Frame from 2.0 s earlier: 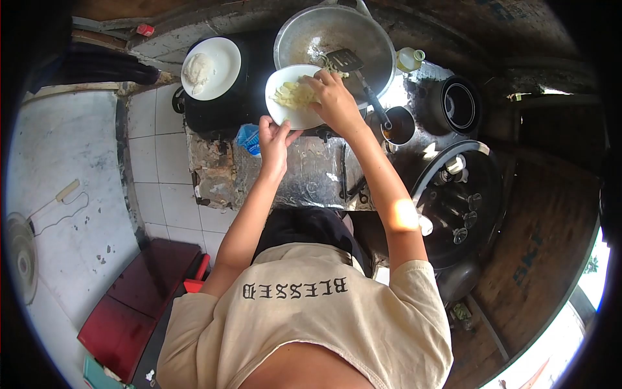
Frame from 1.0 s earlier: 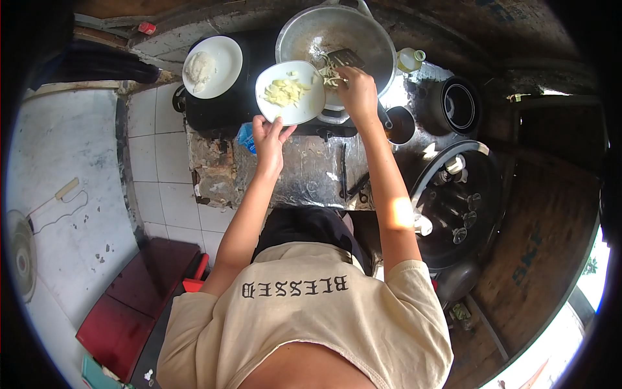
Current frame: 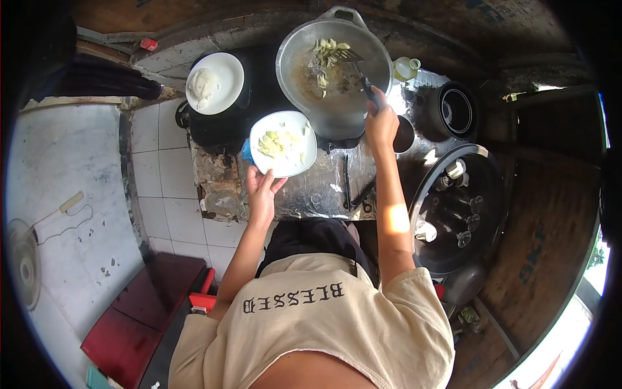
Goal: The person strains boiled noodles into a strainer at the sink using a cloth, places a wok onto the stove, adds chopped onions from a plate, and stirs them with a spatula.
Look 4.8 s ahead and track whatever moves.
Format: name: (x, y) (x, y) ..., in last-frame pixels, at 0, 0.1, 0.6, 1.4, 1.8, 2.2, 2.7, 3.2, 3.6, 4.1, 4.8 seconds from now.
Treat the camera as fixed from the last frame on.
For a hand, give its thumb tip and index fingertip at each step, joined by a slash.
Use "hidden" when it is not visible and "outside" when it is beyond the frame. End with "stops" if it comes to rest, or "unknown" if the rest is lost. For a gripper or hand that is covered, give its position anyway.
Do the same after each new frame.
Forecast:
small white plate with chopped aromatics: (283, 144) (283, 144) (287, 144) (301, 116) (299, 112) (294, 113) (288, 128) (287, 131) (286, 133) (281, 143) (292, 191)
slotted spatula with black handle: (363, 78) (359, 77) (365, 99) (369, 107) (369, 107) (369, 107) (369, 107) (369, 107) (369, 107) (369, 107) (374, 110)
left hand: (271, 170)/(267, 165) (270, 170)/(266, 165) (275, 169)/(271, 160) (291, 142)/(285, 141) (290, 137)/(283, 137) (285, 138)/(278, 138) (279, 153)/(273, 151) (276, 156)/(271, 155) (276, 159)/(271, 156) (271, 168)/(266, 165) (283, 203)/(278, 200)
right hand: (371, 103)/(375, 90) (368, 100)/(372, 87) (374, 128)/(380, 114) (331, 115)/(328, 110) (329, 104)/(325, 98) (343, 73)/(336, 67) (340, 58)/(337, 54) (334, 55)/(332, 52) (337, 60)/(333, 49) (352, 87)/(358, 73) (394, 136)/(393, 120)

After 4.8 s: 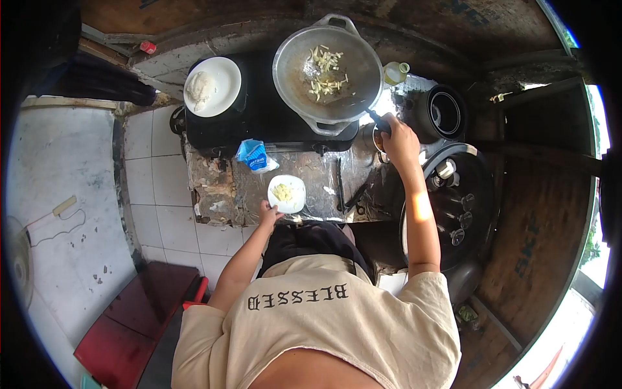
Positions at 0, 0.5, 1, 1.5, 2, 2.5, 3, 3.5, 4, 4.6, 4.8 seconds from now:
slotted spatula with black handle: (367, 109) (346, 82) (354, 93) (357, 80) (356, 114) (360, 118) stops
blue cloth: hidden hidden hidden hidden hidden (370, 374) (370, 374) (370, 374) (379, 374) outside outside
left hand: (277, 205)/(273, 203) (270, 199)/(266, 196) (269, 201)/(266, 196) (263, 211)/(258, 206) (267, 217)/(267, 212) (253, 232)/(255, 227) (268, 245)/(271, 242) (340, 300)/(342, 297) (341, 309)/(343, 304) (347, 317)/(349, 313) (352, 330)/(353, 328)
right hand: (386, 133)/(385, 119) (359, 103)/(360, 89) (373, 114)/(369, 101) (368, 107)/(370, 92) (365, 137)/(376, 123) (335, 274)/(344, 267) (330, 340)/(335, 339) (354, 366)/(357, 367) (372, 377)/(378, 377) outside outside

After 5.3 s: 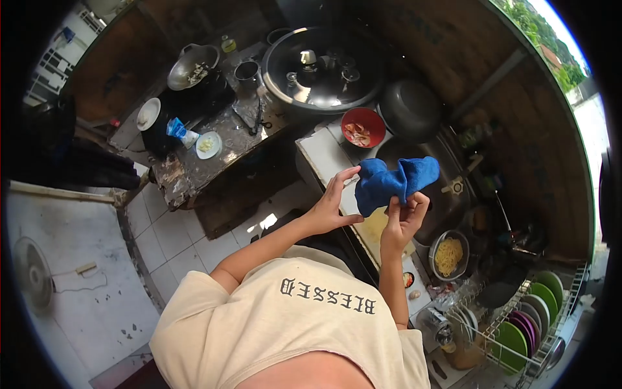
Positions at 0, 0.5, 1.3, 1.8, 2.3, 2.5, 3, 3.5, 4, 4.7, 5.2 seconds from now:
slotted spatula with black handle: (213, 70) (213, 70) (213, 70) (210, 63) (207, 56) (205, 58) (199, 66) (210, 64) (200, 56) (201, 43) (204, 43)
blue cloth: (394, 181) (235, 165) (184, 101) (193, 84) (189, 98) stops
left hand: (363, 219)/(359, 170) (227, 167)/(223, 160) (183, 105)/(191, 108) (194, 82)/(194, 89) (180, 90)/(179, 94) stops
right hand: (394, 198)/(406, 196) (236, 151)/(241, 135) (178, 92)/(180, 84) (193, 66)/(195, 62) (207, 52)/(206, 48) (205, 51)/(201, 51) (197, 62)/(196, 59) (208, 55)/(211, 57) (198, 49)/(200, 48) (201, 33)/(197, 37) (203, 35)/(199, 38)

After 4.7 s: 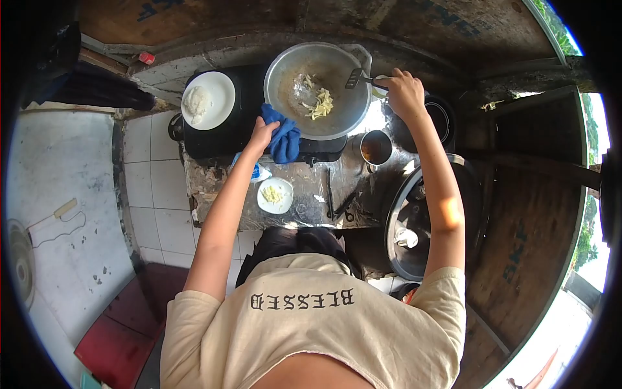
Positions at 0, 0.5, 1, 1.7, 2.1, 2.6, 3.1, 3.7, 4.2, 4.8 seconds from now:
slotted spatula with black handle: (367, 80) (373, 90) (359, 127) (355, 128) (352, 128) (343, 91) (345, 88) (337, 129) (343, 119) (360, 86)
handful of chopped onions: (319, 102) (319, 105) (318, 104) hidden hidden (316, 81) (312, 92) (316, 101) (320, 79) (314, 77)
right hand: (391, 88)/(378, 82) (392, 101)/(380, 93) (370, 145)/(367, 127) (348, 124)/(349, 108) (358, 137)/(355, 119) (344, 112)/(349, 97) (347, 108)/(352, 93) (344, 151)/(343, 135) (352, 145)/(349, 127) (371, 90)/(369, 91)

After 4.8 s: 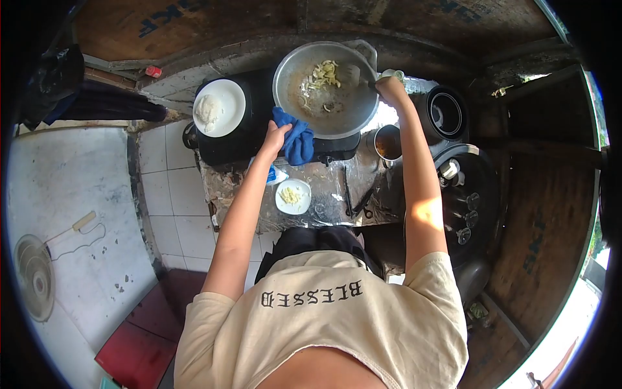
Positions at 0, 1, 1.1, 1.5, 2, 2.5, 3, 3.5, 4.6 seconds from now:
slotted spatula with black handle: (367, 83) (351, 118) (329, 114) (335, 109) (364, 94) (372, 94) (373, 112) (362, 122) (363, 126)
handful of chopped onions: (322, 77) (313, 96) (313, 91) (324, 74) (321, 86) (324, 95) (314, 83) (312, 82) (320, 86)
right hand: (379, 85)/(377, 86) (362, 122)/(373, 121) (337, 134)/(339, 119) (347, 124)/(349, 111) (377, 101)/(376, 100) (389, 101)/(388, 98) (386, 115)/(387, 113) (380, 126)/(375, 116) (379, 128)/(380, 124)

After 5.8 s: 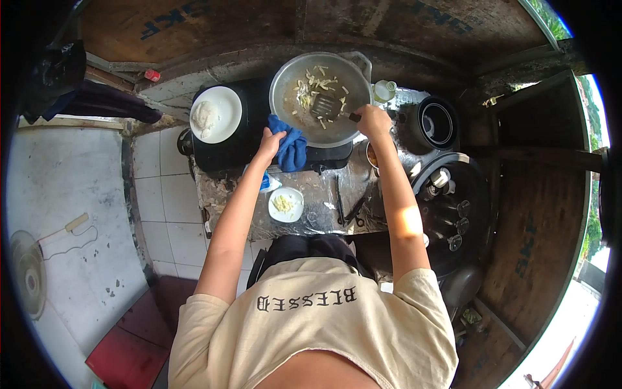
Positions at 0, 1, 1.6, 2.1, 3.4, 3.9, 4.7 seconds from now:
slotted spatula with black handle: (344, 115) (327, 97) (348, 106) (362, 85) (350, 135) (334, 106) (346, 139)
handful of chopped onions: (315, 91) (322, 81) (315, 90) (312, 90) (317, 88) (319, 88) (320, 101)
right hand: (364, 117)/(362, 116) (329, 114)/(334, 109) (371, 117)/(365, 111) (378, 90)/(374, 87) (365, 153)/(357, 135) (346, 126)/(339, 108) (366, 162)/(357, 143)

